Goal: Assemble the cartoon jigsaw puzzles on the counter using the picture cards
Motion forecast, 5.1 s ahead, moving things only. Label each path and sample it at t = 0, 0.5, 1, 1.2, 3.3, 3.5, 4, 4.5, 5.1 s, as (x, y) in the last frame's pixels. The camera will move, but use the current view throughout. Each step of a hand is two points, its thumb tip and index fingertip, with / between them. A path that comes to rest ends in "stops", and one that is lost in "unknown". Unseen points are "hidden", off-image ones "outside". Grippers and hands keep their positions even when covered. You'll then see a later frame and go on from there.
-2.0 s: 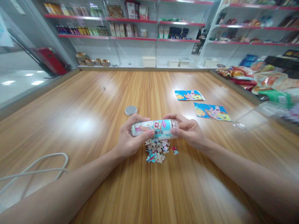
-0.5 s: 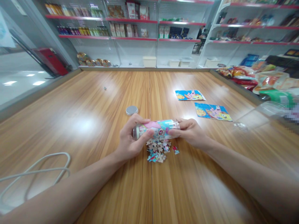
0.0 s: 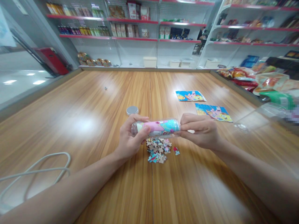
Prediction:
clear plastic jar: (155, 128) (150, 129) (146, 126) (137, 122) hidden (159, 94) (155, 92) (167, 99) (178, 95)
white-bordered cartoon picture card: (158, 128) (162, 127) (164, 125) (173, 116) (166, 111) (162, 113) (159, 112) (161, 112) (162, 111)
left hand: (149, 127)/(148, 122) (154, 135)/(149, 122) (153, 134)/(147, 123) (150, 129)/(141, 119) unknown
right hand: (177, 135)/(177, 135) (181, 126)/(181, 131) (180, 128)/(184, 133) (186, 122)/(190, 127) (176, 95)/(172, 104) (171, 99)/(173, 99) (165, 111)/(168, 108) (164, 107)/(167, 99) (171, 104)/(180, 93)

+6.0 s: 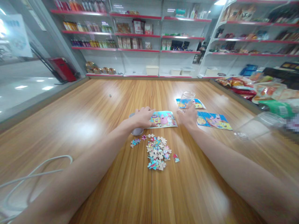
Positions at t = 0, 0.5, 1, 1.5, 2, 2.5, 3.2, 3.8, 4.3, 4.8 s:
silver lid, hollow with rim: (137, 131) (137, 131) (137, 131) (137, 131) (135, 131) (125, 130) stops
pile of jigsaw pieces: (158, 151) (158, 151) (158, 151) (158, 151) (158, 151) (157, 152) (157, 156) (157, 160) (156, 166) (156, 173)
left hand: (156, 126)/(156, 114) (157, 119)/(159, 112) (153, 118)/(152, 116) (145, 113)/(144, 107) (138, 130)/(139, 126) (127, 123)/(129, 122) (156, 167)/(162, 145) (153, 156)/(156, 154) (154, 160)/(161, 147) (158, 175)/(159, 142)
right hand: (180, 110)/(188, 104) (171, 116)/(173, 115) (172, 116)/(173, 118) (171, 117)/(174, 108) (164, 123)/(162, 120) (159, 141)/(152, 137) (159, 168)/(153, 144) (163, 150)/(161, 153) (165, 163)/(158, 146) (160, 178)/(156, 145)

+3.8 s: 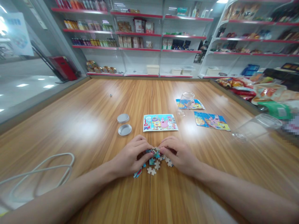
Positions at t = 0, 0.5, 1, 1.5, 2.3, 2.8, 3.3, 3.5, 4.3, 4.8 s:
pile of jigsaw pieces: (156, 159) (155, 164) (155, 171) (156, 175) (157, 176) (157, 175) (155, 173) (156, 174) (157, 174) (156, 176)
left hand: (152, 155)/(155, 153) (153, 159)/(159, 146) (157, 174)/(158, 141) (158, 179)/(156, 146) (156, 168)/(155, 143) (155, 161)/(154, 161) (147, 147)/(153, 143) (154, 163)/(158, 155) (154, 160)/(156, 159) (152, 166)/(157, 155)
right hand: (162, 149)/(160, 152) (163, 162)/(157, 145) (158, 176)/(155, 145) (158, 188)/(153, 151) (163, 158)/(155, 152) (162, 156)/(163, 157) (163, 156)/(159, 151) (161, 158)/(161, 156) (168, 148)/(165, 149) (161, 161)/(159, 157)

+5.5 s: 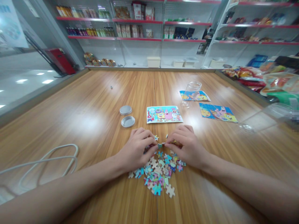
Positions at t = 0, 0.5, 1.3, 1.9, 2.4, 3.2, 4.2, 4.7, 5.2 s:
left hand: (157, 147)/(156, 148) (157, 146)/(153, 147) (157, 153)/(163, 148) (156, 151)/(160, 151) (155, 154)/(153, 157) (156, 167)/(163, 165) (157, 170)/(170, 158) (157, 169)/(167, 156) (161, 188)/(161, 159)
right hand: (167, 144)/(170, 146) (166, 142)/(168, 144) (165, 143)/(168, 145) (167, 141)/(168, 142) (175, 150)/(178, 148) (175, 153)/(172, 148) (171, 152)/(174, 149) (174, 148)/(177, 147) (162, 172)/(161, 167)

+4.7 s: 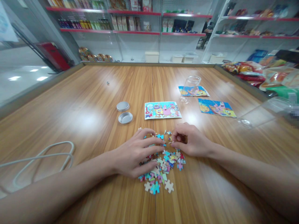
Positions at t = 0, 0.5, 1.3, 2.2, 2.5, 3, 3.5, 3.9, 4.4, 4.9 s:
pile of jigsaw pieces: (161, 163) (158, 164) (158, 163) (160, 164) (160, 164) (159, 164) (156, 165) (156, 165) (151, 163) (152, 164)
left hand: (155, 164)/(165, 152) (160, 183)/(159, 155) (156, 160)/(155, 160) (158, 160)/(160, 156) (157, 157)/(157, 157) (160, 162)/(161, 157) (157, 152)/(160, 150) (155, 150)/(160, 151) (141, 142)/(137, 147) (137, 147)/(134, 151)
right hand: (173, 144)/(175, 143) (160, 167)/(160, 162) (168, 165)/(167, 160) (170, 164)/(168, 159) (170, 161)/(170, 159) (173, 165)/(170, 164) (161, 195)/(160, 177) (162, 183)/(173, 177) (161, 180)/(155, 172) (158, 186)/(150, 155)

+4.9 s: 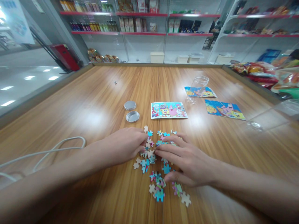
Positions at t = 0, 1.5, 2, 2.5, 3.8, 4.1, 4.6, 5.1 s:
left hand: (144, 146)/(141, 149) (155, 157)/(153, 155) (152, 160)/(151, 163) (154, 153)/(153, 155) (160, 159)/(157, 156) (155, 172)/(150, 161) (153, 173)/(150, 167) (156, 161)/(149, 166)
right hand: (164, 184)/(156, 153) (166, 152)/(166, 149) (167, 151)/(168, 150) (166, 156)/(168, 149) (169, 151)/(165, 150) (167, 153)/(166, 151) (170, 150)/(170, 151) (175, 157)/(168, 158)

